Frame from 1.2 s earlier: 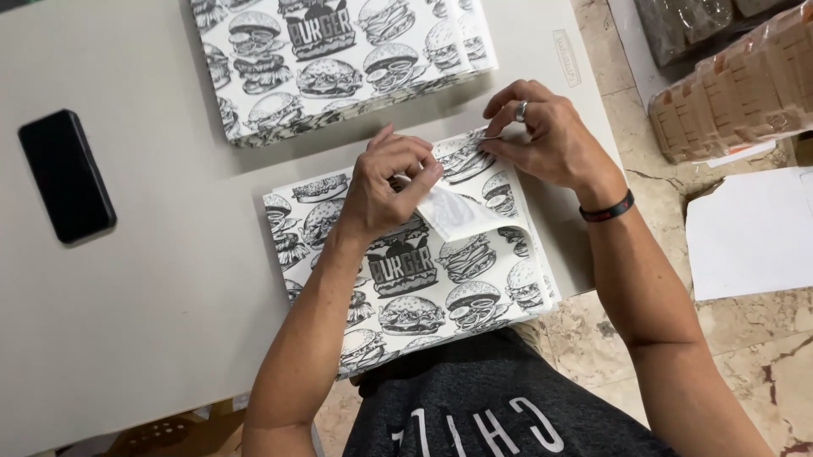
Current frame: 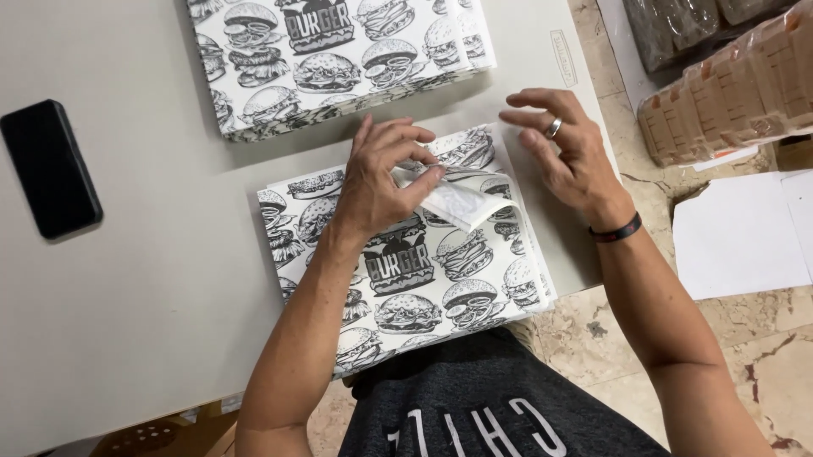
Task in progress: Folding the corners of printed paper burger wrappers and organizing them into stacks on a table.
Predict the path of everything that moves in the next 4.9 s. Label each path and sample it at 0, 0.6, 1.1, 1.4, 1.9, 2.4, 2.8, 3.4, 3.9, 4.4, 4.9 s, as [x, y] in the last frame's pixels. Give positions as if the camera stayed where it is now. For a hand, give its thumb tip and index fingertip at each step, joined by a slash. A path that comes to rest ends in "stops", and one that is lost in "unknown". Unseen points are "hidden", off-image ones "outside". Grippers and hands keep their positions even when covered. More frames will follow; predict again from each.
bunch of burger-print paper wrappers: [451, 213] [448, 232] [448, 230] [447, 230] [447, 224] [449, 225] [449, 225] [447, 225] [452, 225] [451, 219] [454, 217]
left hand: [437, 172]/[432, 168] [444, 173]/[408, 194] [449, 172]/[426, 137] [445, 173]/[431, 139] [440, 162]/[425, 135] [435, 166]/[426, 162] [430, 157]/[428, 156] [437, 158]/[444, 147] [450, 167]/[449, 167] [445, 168]/[451, 160] [451, 175]/[455, 164]
right hand: [526, 131]/[503, 118] [493, 163]/[478, 151] [485, 174]/[465, 157] [507, 136]/[499, 116] [504, 133]/[492, 113] [513, 133]/[495, 114] [497, 166]/[481, 156] [485, 164]/[495, 171] [482, 164]/[499, 172] [485, 155]/[493, 161] [481, 166]/[499, 173]

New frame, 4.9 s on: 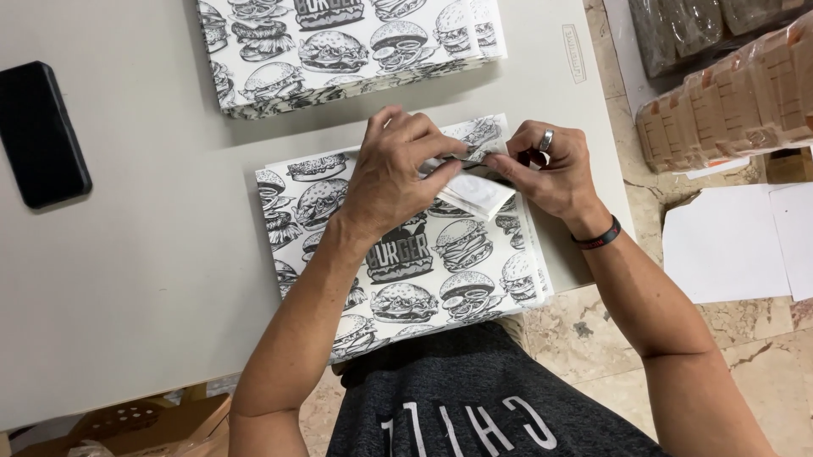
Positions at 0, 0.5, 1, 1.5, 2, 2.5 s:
left hand: [457, 164]/[462, 153] [452, 174]/[443, 176] [460, 169]/[451, 159] [455, 150]/[447, 165] [452, 163]/[452, 159] [457, 151]/[461, 148]

